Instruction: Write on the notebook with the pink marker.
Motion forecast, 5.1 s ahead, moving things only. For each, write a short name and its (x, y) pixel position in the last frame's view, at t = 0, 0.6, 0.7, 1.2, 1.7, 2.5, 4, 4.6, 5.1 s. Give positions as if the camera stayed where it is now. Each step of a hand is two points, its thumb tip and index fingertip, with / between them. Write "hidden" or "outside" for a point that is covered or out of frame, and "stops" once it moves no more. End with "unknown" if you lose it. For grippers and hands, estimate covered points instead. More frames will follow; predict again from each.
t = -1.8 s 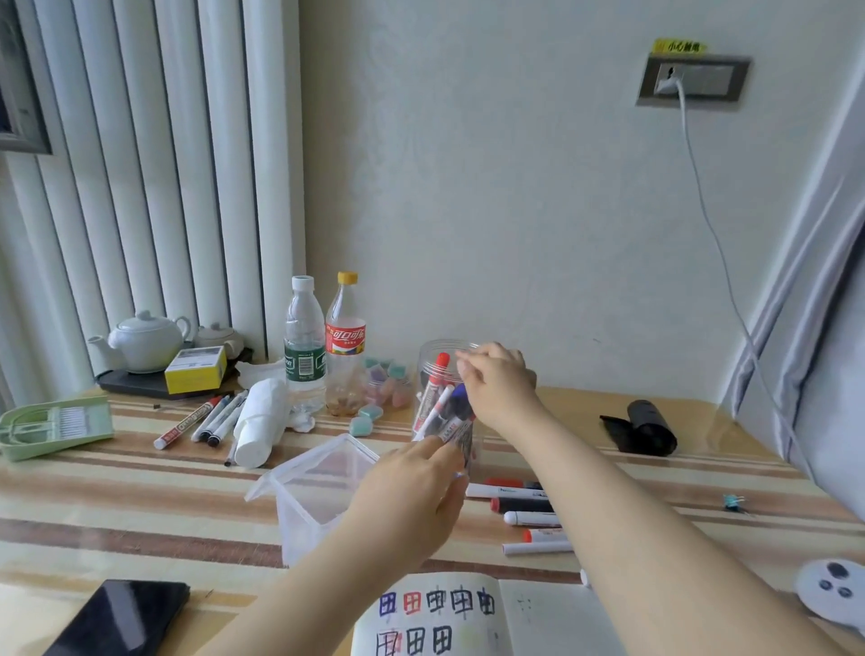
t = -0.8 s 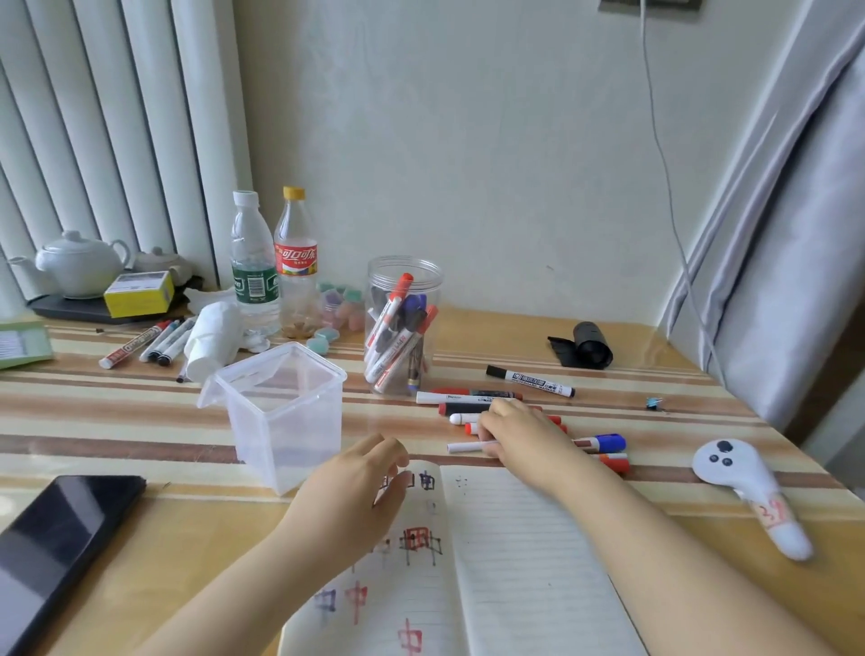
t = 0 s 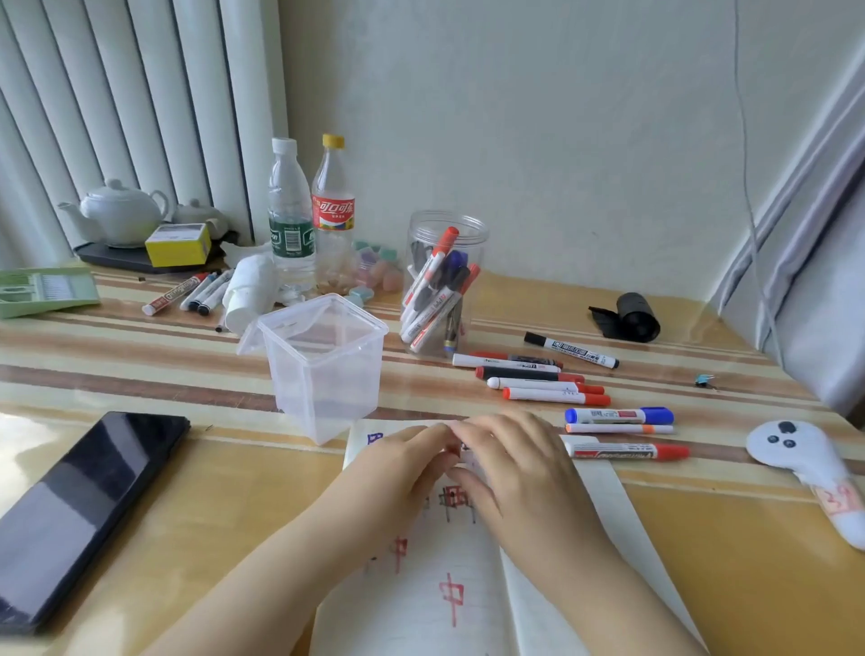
thin white marker with pink tip: (464, 450) (475, 470) (513, 465) (538, 448) (432, 501) (428, 513) (408, 491) hidden outside
left hand: (459, 449)/(461, 442) (439, 459)/(403, 485) (433, 445)/(397, 474) (427, 502)/(418, 509) (324, 476)/(332, 507) (324, 481)/(322, 514) (358, 519)/(349, 541) unknown
right hand: (457, 467)/(456, 432) (473, 461)/(453, 422) (487, 454)/(481, 392) (492, 462)/(474, 454) (369, 490)/(383, 514) (367, 495)/(394, 513) (327, 483)/(368, 511) unknown

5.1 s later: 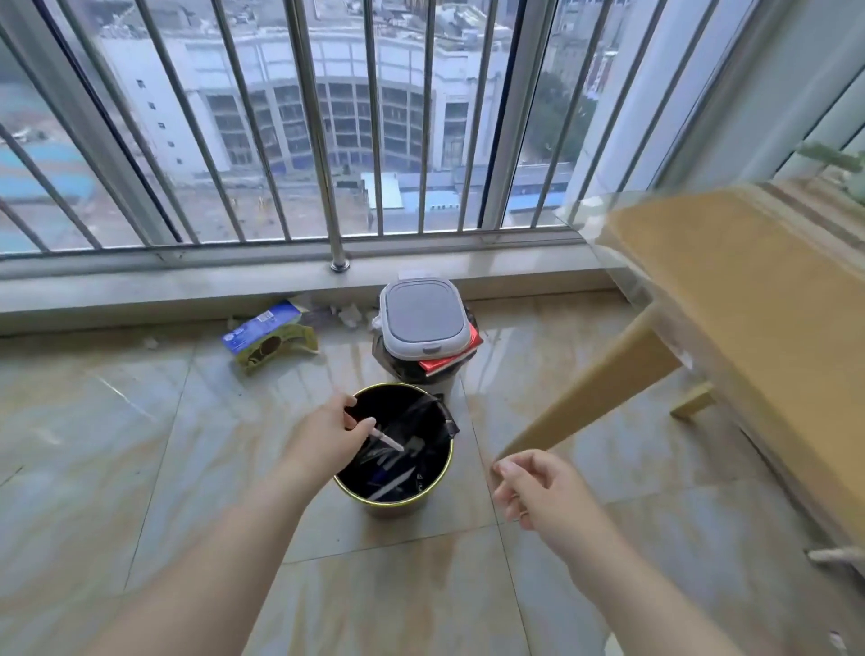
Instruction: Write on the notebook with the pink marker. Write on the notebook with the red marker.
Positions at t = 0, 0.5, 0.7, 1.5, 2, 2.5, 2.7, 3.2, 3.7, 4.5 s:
left hand: (370, 411)/(358, 399) outside unknown
right hand: (500, 463)/(492, 477) outside unknown

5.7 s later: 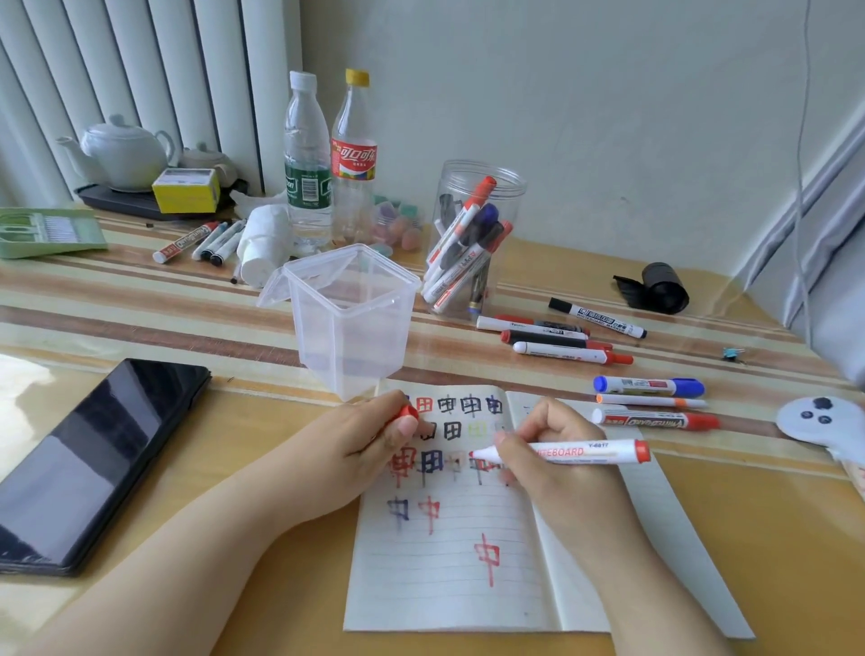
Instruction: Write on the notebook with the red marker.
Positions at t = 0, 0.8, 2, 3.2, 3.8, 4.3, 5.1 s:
red-capped whiteboard marker with red end: (565, 453) (487, 487) (494, 484) (519, 455) (531, 450) (463, 396) (492, 167)
left hand: (418, 414)/(407, 433) (408, 430)/(400, 431) (407, 429)/(394, 433) (455, 458)/(449, 446) (469, 460)/(453, 465) (462, 400)/(423, 423) (470, 217)/(477, 198)
right hand: (488, 430)/(516, 453) (418, 475)/(454, 503) (431, 471)/(463, 497) (464, 429)/(491, 464) (472, 436)/(504, 463) (470, 418)/(457, 375) (516, 132)/(515, 161)

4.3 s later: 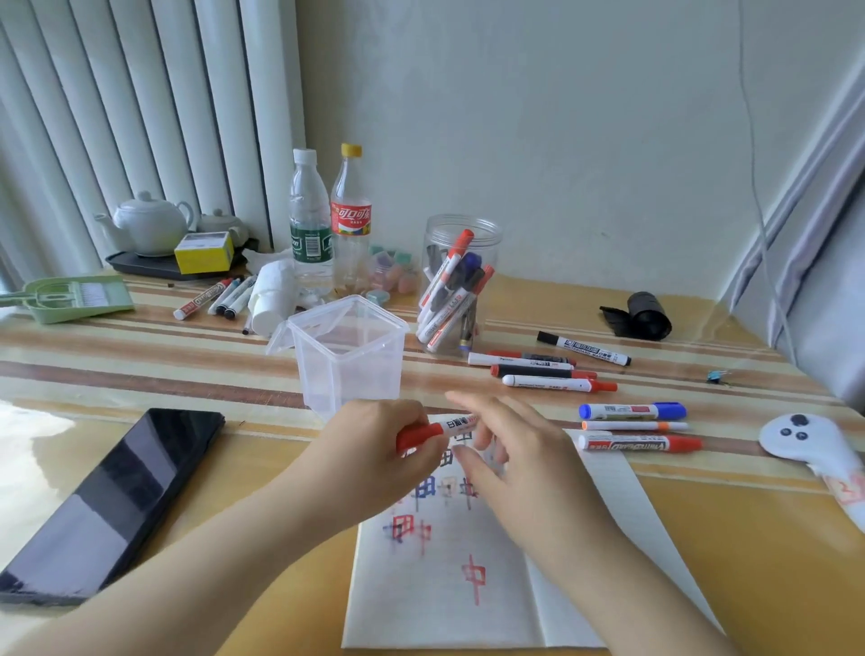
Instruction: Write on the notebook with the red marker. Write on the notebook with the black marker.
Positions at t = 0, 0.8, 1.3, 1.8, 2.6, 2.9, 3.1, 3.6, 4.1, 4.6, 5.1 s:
red-capped whiteboard marker with red end: (446, 427) (468, 221) (483, 235) stops
red-capped marker with rounded white end: (560, 384) (560, 384) (560, 384) (536, 387) (479, 442) (471, 424) (458, 416) (435, 407) (405, 412) stops
black marker with red cap: (542, 372) (542, 372) (542, 372) (542, 372) (542, 372) (542, 372) (542, 372) (532, 375) (536, 394) (510, 456) (477, 532)
left hand: (444, 431)/(410, 453) (443, 270)/(449, 254) (479, 316)/(485, 307) (474, 394)/(481, 381) (477, 446)/(476, 427) (447, 424)/(447, 410) (436, 426)/(435, 413) (393, 474)/(411, 441) (498, 412)/(499, 413) (494, 492)/(473, 513) (452, 506)/(432, 542)
right hand: (452, 447)/(438, 409) (485, 193)/(488, 216) (553, 241)/(562, 221) (530, 381)/(529, 377) (492, 453)/(484, 448) (501, 421)/(483, 397) (523, 387)/(511, 370) (541, 375)/(539, 360) (528, 396)/(516, 399) (481, 507)/(493, 510) (450, 532)/(442, 445)

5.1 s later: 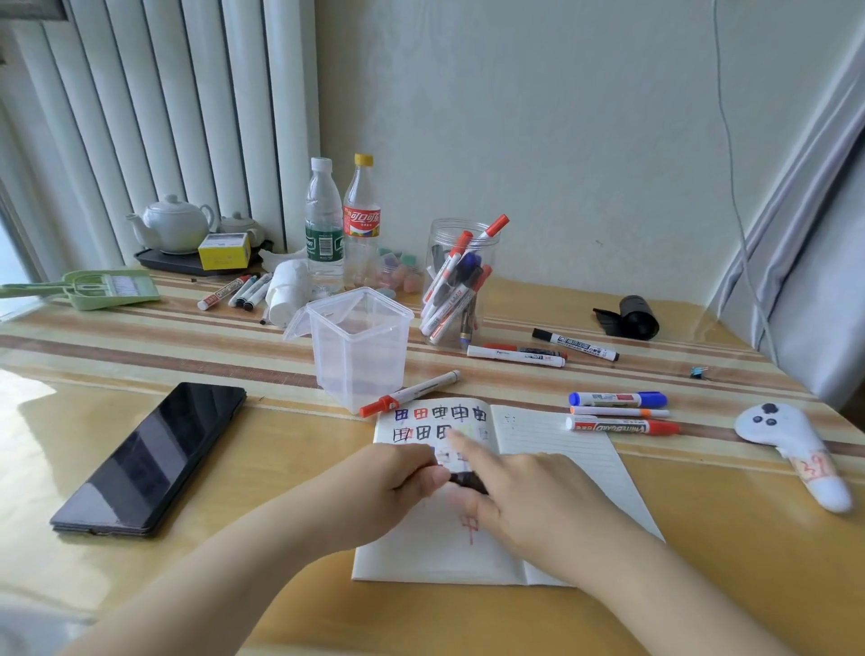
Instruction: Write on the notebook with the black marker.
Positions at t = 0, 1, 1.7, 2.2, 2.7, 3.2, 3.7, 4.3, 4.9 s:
black marker with red cap: (469, 480) (496, 420) (475, 455) (488, 457) (491, 458) (489, 465) (500, 437) (491, 442) (445, 410)
left hand: (448, 462)/(430, 492) (414, 413)/(410, 422) (407, 438)/(395, 451) (405, 438)/(397, 450) (405, 437)/(400, 448) (405, 437)/(401, 447) (418, 445)/(424, 438) (438, 454)/(425, 470) (430, 418)/(408, 449)
right hand: (446, 480)/(440, 412) (454, 407)/(450, 436) (434, 455)/(462, 474) (447, 453)/(471, 473) (445, 456)/(470, 474) (442, 465)/(468, 483) (460, 426)/(467, 446) (443, 436)/(470, 457) (428, 432)/(453, 443)

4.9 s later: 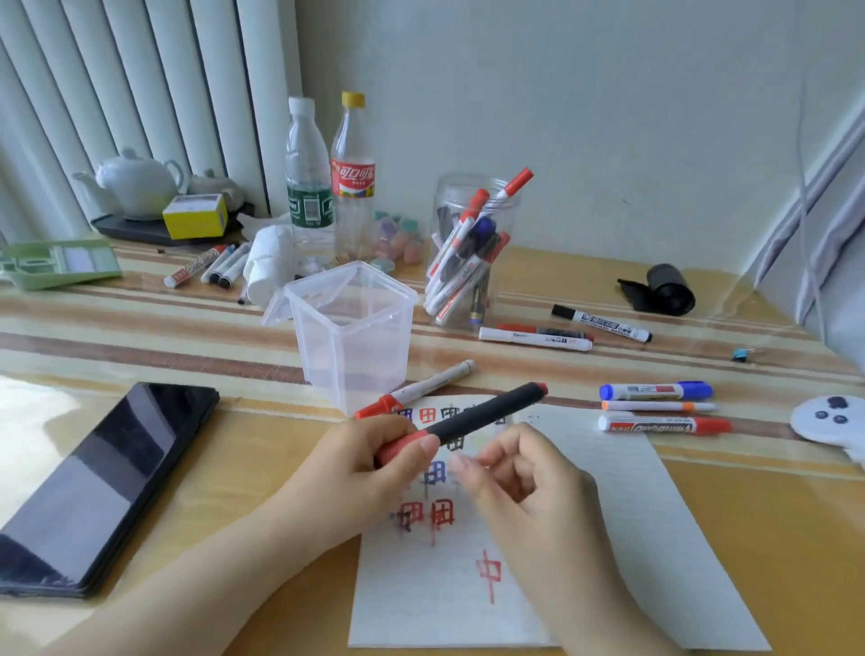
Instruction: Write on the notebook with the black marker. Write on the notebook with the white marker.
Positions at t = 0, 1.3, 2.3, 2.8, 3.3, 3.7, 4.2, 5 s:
black marker with red cap: (464, 423) (478, 184) (453, 213) stops
all-white paint marker: (535, 339) (535, 339) (525, 339) (530, 413) (519, 485) (609, 474) (561, 481) (587, 488)
left hand: (445, 437)/(416, 470) (461, 242)/(458, 233) (470, 376)/(475, 368) (538, 400)/(517, 404) (476, 467)/(453, 499) (441, 418)/(431, 435) (465, 408)/(455, 412) (472, 436)/(470, 455)
right hand: (443, 458)/(474, 467) (490, 159)/(490, 141) (527, 332)/(529, 329) (539, 436)/(532, 422) (508, 478)/(487, 407) (570, 414)/(543, 411) (525, 443)/(475, 466) (506, 473)/(526, 494)

